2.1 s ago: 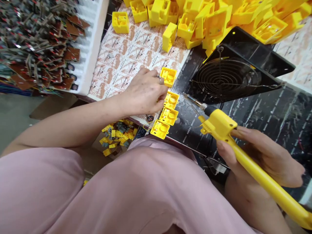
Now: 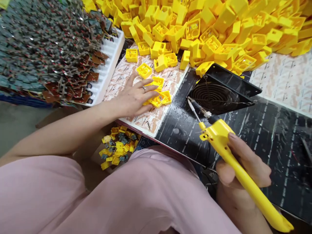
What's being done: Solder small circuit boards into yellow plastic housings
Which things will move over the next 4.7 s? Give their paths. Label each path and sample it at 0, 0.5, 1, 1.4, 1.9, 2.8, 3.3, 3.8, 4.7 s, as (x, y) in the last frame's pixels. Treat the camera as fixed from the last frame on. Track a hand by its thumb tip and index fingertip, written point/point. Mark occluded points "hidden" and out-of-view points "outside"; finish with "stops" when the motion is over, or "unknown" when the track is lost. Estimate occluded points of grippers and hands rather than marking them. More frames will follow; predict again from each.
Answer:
yellow soldering gun: hidden (178, 91) (176, 97) (240, 138) (202, 135) (203, 131) (173, 116) (196, 111) (201, 118)
yellow plastic housing: (156, 101) (152, 127) (147, 129) (154, 131) (163, 133) (161, 135) stops
yellow plastic housing: (165, 98) (161, 100) (168, 108) (166, 121) stops
yellow plastic housing: hidden (144, 98) (144, 98) (144, 98) (144, 98) (154, 99) (160, 100) (168, 107) (168, 107)
yellow plastic housing: hidden (142, 86) (142, 86) (142, 86) (142, 86) (142, 86) (142, 86) (146, 91) (164, 95)
yellow plastic housing: (157, 83) (157, 83) (157, 83) (157, 83) (157, 83) (157, 83) (157, 83) (157, 83) (167, 73)
left hand: (152, 101)/(159, 95) (147, 125)/(159, 119) (150, 130)/(153, 116) (168, 129)/(183, 121) (166, 136)/(166, 117) (155, 108)/(161, 99) (159, 102)/(160, 93) (146, 89)/(149, 84) (168, 75)/(165, 72)

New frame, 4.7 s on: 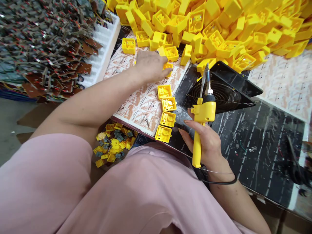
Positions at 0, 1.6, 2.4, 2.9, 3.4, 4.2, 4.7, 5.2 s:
yellow soldering gun: (202, 117) (192, 125) (189, 123) (191, 123) (188, 127) (204, 141) (221, 165) (200, 174)
yellow plastic housing: (167, 68) (176, 81) stops
small green circuit board: hidden hidden hidden (129, 91) hidden hidden (148, 127) hidden
small green circuit board: hidden hidden hidden (131, 75) (127, 82) (120, 94) stops
green and brown circuit board: hidden hidden hidden (141, 76) (139, 89) stops
left hand: (168, 71)/(165, 68) (108, 62)/(100, 43) (90, 25)/(74, 2) (130, 69)/(132, 52) (128, 97)/(129, 91) (152, 119)/(153, 121) (153, 128)/(152, 129) (153, 128)/(152, 128)
right hand: (181, 130)/(183, 123) (174, 136)/(177, 128) (175, 132)/(174, 126) (175, 133)/(175, 126) (170, 139)/(171, 134) (181, 151)/(186, 142) (225, 164)/(227, 147) (186, 163)/(192, 170)

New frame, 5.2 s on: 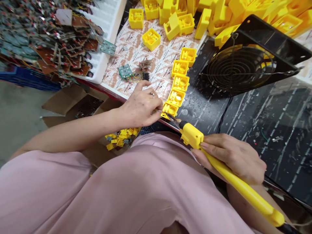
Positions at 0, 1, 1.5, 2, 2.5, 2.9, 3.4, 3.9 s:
yellow soldering gun: (210, 155) (216, 149) (219, 147) (211, 154) (216, 152) (215, 150) (216, 146) (208, 146)
left hand: (159, 108)/(158, 109) (160, 109)/(158, 109) (160, 110)/(159, 113) (159, 110)/(156, 112) (159, 111)/(156, 112) (159, 112)/(158, 111) (162, 102)/(163, 106) (162, 103)/(160, 107)

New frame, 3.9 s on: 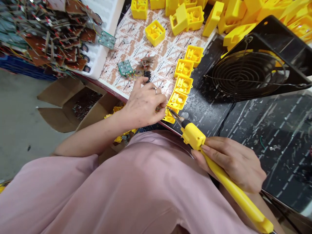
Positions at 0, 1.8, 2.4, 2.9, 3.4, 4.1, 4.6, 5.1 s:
yellow soldering gun: (207, 155) (217, 109) (225, 115) (249, 140) (223, 145) (221, 144) (227, 142) (231, 142)
small green circuit board: (125, 68) (129, 69) (132, 73) stops
left hand: (163, 104)/(161, 108) (130, 75)/(131, 77) (168, 91)/(168, 94) (168, 94)/(168, 97) (168, 99)/(165, 102) (168, 97)/(163, 100) (169, 96)/(163, 101) (170, 93)/(168, 96)
right hand: (195, 146)/(200, 150) (199, 117)/(191, 110) (196, 124)/(206, 104) (239, 134)/(271, 119) (203, 138)/(211, 139) (208, 141)/(213, 144) (212, 135)/(234, 120) (217, 134)/(252, 119)

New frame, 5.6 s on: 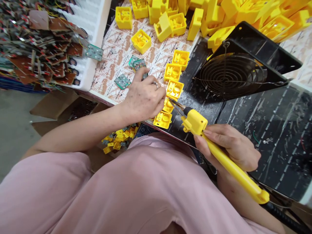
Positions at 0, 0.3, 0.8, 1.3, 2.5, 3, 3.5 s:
left hand: (163, 97)/(161, 100) (162, 99)/(162, 102) (163, 99)/(163, 100) (164, 98)/(162, 98) (155, 110)/(154, 114) (157, 110)/(154, 114) (158, 111)/(154, 115)

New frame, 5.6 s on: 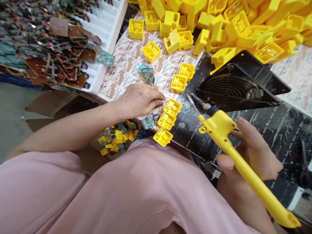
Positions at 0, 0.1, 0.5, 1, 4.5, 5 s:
yellow soldering gun: hidden (239, 145) (217, 142) (210, 142) hidden hidden
yellow plastic housing: (163, 136) (163, 136) (163, 136) (163, 136) (127, 142) hidden
yellow plastic housing: (178, 83) (178, 83) (178, 83) (178, 83) (178, 83) (178, 106)
yellow plastic housing: (187, 71) (187, 71) (187, 71) (187, 71) (187, 71) (182, 98)
left hand: (160, 100)/(162, 101) (161, 100)/(162, 101) (165, 100)/(162, 100) (167, 99)/(162, 101) (148, 128)/(155, 111) (186, 112)/(188, 97)

